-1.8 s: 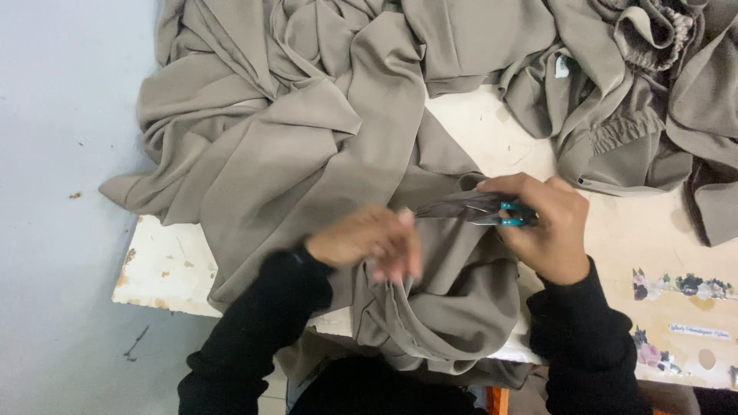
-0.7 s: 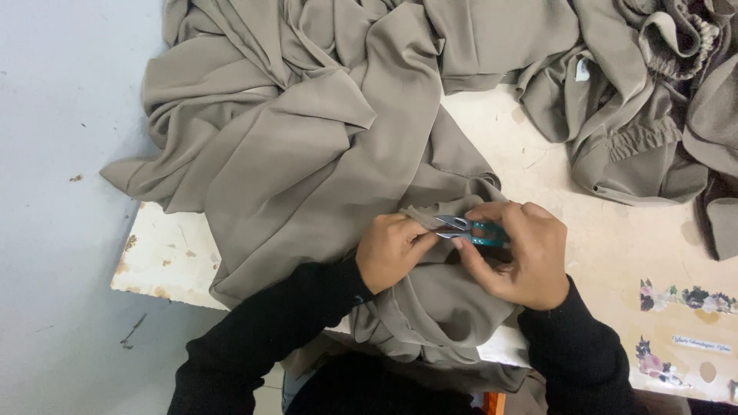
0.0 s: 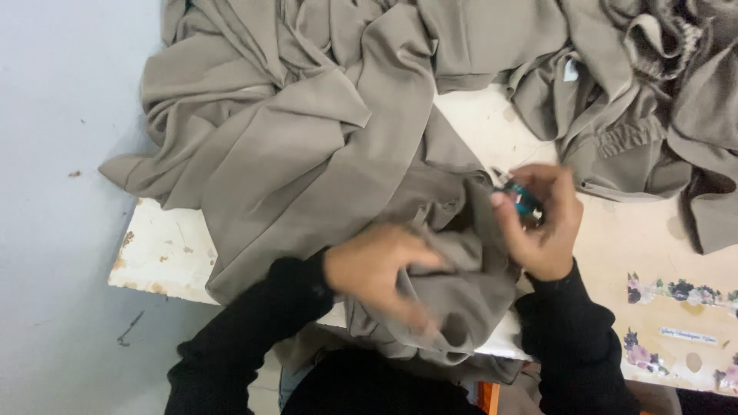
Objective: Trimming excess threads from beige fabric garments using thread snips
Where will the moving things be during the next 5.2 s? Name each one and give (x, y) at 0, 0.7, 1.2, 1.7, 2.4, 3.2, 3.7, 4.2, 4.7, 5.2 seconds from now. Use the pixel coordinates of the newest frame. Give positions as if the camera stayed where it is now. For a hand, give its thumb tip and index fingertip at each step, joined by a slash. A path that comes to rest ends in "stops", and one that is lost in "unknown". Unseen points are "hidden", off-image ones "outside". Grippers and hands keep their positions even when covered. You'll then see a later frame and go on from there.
teal thread snips: (519, 197) hidden hidden hidden (505, 82) outside (582, 169) (481, 213) (540, 182) (620, 140)
beige trousers: (450, 282) (592, 392) outside outside stops
beige trousers: (490, 40) (490, 40) (490, 40) (490, 40) (471, 11) (501, 358) (470, 147) (489, 125) (489, 248) (502, 187)
left hand: (437, 312)/(441, 284) outside outside (479, 272)/(498, 246) (435, 190)/(433, 148) (406, 380)/(398, 376) (364, 136)/(335, 57) (438, 222)/(443, 136) (364, 272)/(369, 277) (427, 310)/(437, 260)
right hand: (484, 200)/(506, 188) (436, 401)/(433, 337) outside unknown

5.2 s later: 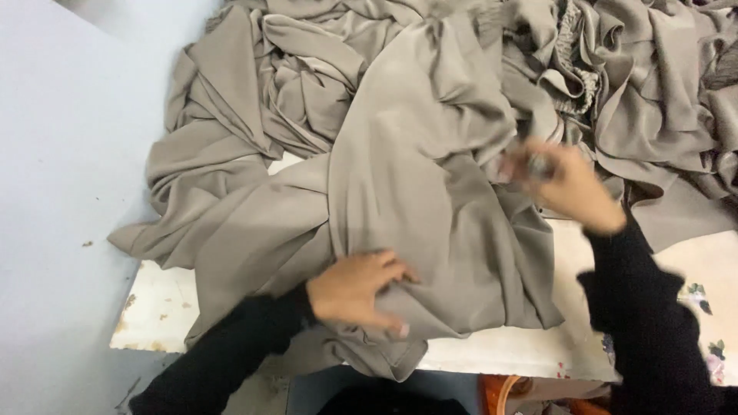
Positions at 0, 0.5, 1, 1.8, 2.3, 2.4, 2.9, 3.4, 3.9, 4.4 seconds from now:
teal thread snips: (537, 166) (533, 170) (531, 172) (543, 187) (476, 214) (441, 239) (451, 237) (461, 234) (432, 279) (427, 267)
beige trousers: (438, 207) (482, 253) (425, 153) (434, 151) (420, 156) (418, 156) (422, 178) (433, 183) (422, 185) (412, 183)
left hand: (406, 327)/(412, 284) (294, 250)/(311, 217) (345, 179)/(343, 139) (311, 159)/(295, 164) (244, 154)/(280, 130) (246, 154)/(280, 128) (185, 155)/(174, 133) (368, 224)/(364, 223) (400, 240)/(414, 242) (400, 243)/(406, 255)
right hand: (534, 162)/(511, 161) (658, 285)/(654, 274) (515, 160)/(533, 148) (528, 178)/(526, 170) (458, 204)/(469, 179) (423, 259)/(429, 199) (652, 178)/(650, 184) (445, 236)/(461, 220) (427, 273)/(426, 256) (418, 255)/(417, 251)

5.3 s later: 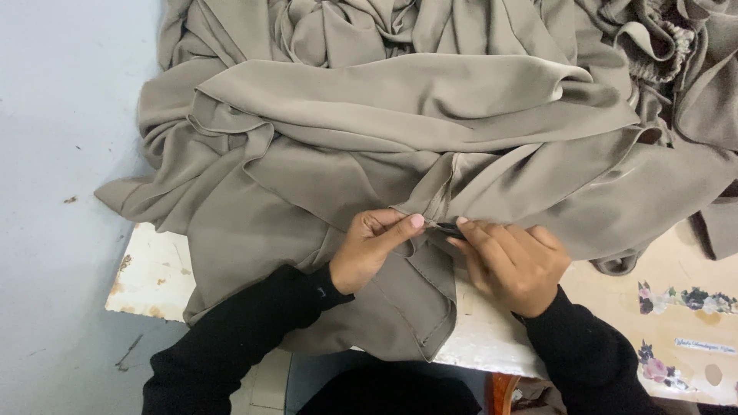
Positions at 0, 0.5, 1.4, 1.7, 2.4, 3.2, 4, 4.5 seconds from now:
teal thread snips: (451, 229) (463, 236) (458, 241) (494, 240) (525, 219) (565, 194) (595, 129) (517, 150)
beige trousers: (455, 152) (458, 155) (462, 156) (449, 161) (487, 227) (458, 244) (457, 202) (448, 197)
left hand: (421, 216)/(428, 226) (406, 223)/(408, 248) (414, 231)/(407, 259) (415, 230)/(433, 234) (237, 351)/(279, 276) (503, 221)/(514, 167) (431, 163)/(409, 119) (431, 176)/(424, 138)
right hand: (456, 232)/(459, 224) (451, 236)/(457, 224) (445, 238)/(458, 227) (455, 253)/(472, 165) outside (515, 210)/(512, 207) (550, 141)/(568, 108) (493, 153)/(500, 128)

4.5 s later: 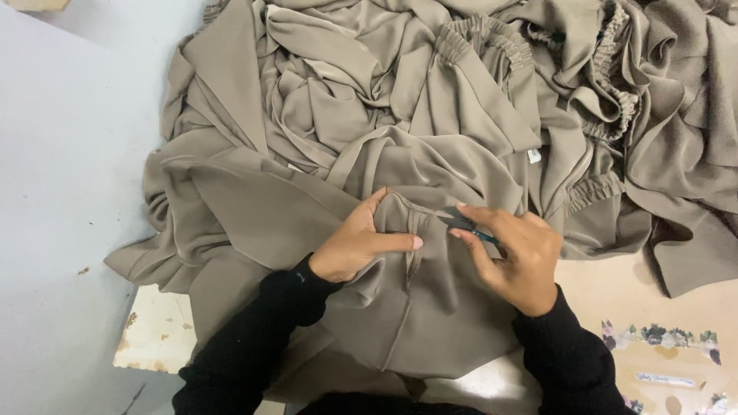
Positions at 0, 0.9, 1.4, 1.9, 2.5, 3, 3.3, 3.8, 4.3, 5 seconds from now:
teal thread snips: (473, 229) (467, 228) (472, 235) (476, 244) (467, 251) (469, 251) (467, 249) (464, 252) (459, 254) (451, 257)
left hand: (404, 243)/(399, 205) (429, 239)/(415, 201) (423, 237)/(397, 222) (406, 232)/(426, 215) (413, 269)/(420, 271) (399, 264)/(414, 270) (410, 265)/(417, 272) (401, 262)/(414, 271) (404, 260)/(414, 271) (404, 240)/(415, 265)
right hand: (454, 230)/(457, 211) (454, 226)/(456, 216) (449, 231)/(462, 222) (452, 244)/(455, 234) (446, 248)/(459, 240) (448, 247)/(461, 245) (446, 244)/(461, 240) (442, 251)/(460, 249) (441, 249)/(460, 250) (436, 253)/(457, 251)

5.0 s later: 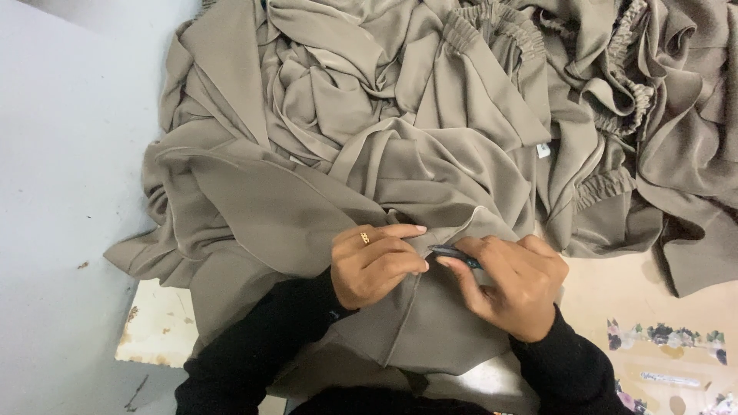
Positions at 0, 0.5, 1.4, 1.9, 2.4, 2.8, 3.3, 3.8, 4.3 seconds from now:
teal thread snips: (459, 256) (478, 260) (500, 256) (555, 226) (535, 214) (490, 237) (487, 247) (479, 242) (476, 241)
beige trousers: (429, 271) (425, 271) (429, 266) (420, 255) (424, 255) (423, 257) stops
left hand: (410, 238)/(422, 263) (415, 245)/(424, 259) (426, 232)/(400, 240) (354, 222)/(353, 225) (408, 207)/(361, 219) (408, 218)/(386, 218) (409, 224)/(395, 222) (412, 234)/(401, 228) (407, 231)/(398, 219)
right hand: (443, 251)/(464, 249) (438, 268)/(475, 237) (457, 250)/(478, 231) (526, 217)/(531, 215) (527, 213)/(529, 192) (466, 241)/(481, 220) (466, 243)/(480, 224) stops

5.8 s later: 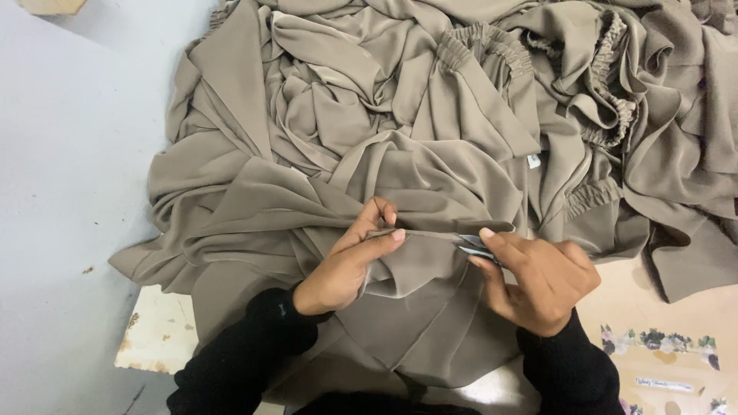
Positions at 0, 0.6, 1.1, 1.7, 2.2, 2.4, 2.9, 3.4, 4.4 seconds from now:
teal thread snips: (476, 248) (462, 248) (485, 263) (472, 256) (460, 251) (456, 254) (474, 263) (561, 239) (583, 239)
beige trousers: (421, 265) (420, 266) (421, 268) (423, 269) (423, 270) (422, 270) (422, 272) (424, 266) (444, 260)
left hand: (401, 233)/(392, 221) (403, 237)/(395, 224) (405, 247)/(399, 233) (411, 243)/(405, 217) (403, 246)/(408, 218) (407, 248)/(413, 214) (415, 253)/(422, 223) (335, 225)/(337, 220) (364, 251)/(370, 237)
right hand: (479, 255)/(484, 231) (479, 247)/(471, 237) (462, 252)/(472, 233) (462, 260)/(472, 244) (474, 254)/(469, 243) (463, 257)/(464, 240) (463, 256)/(463, 235) (530, 234)/(527, 230) (532, 228)/(537, 223)

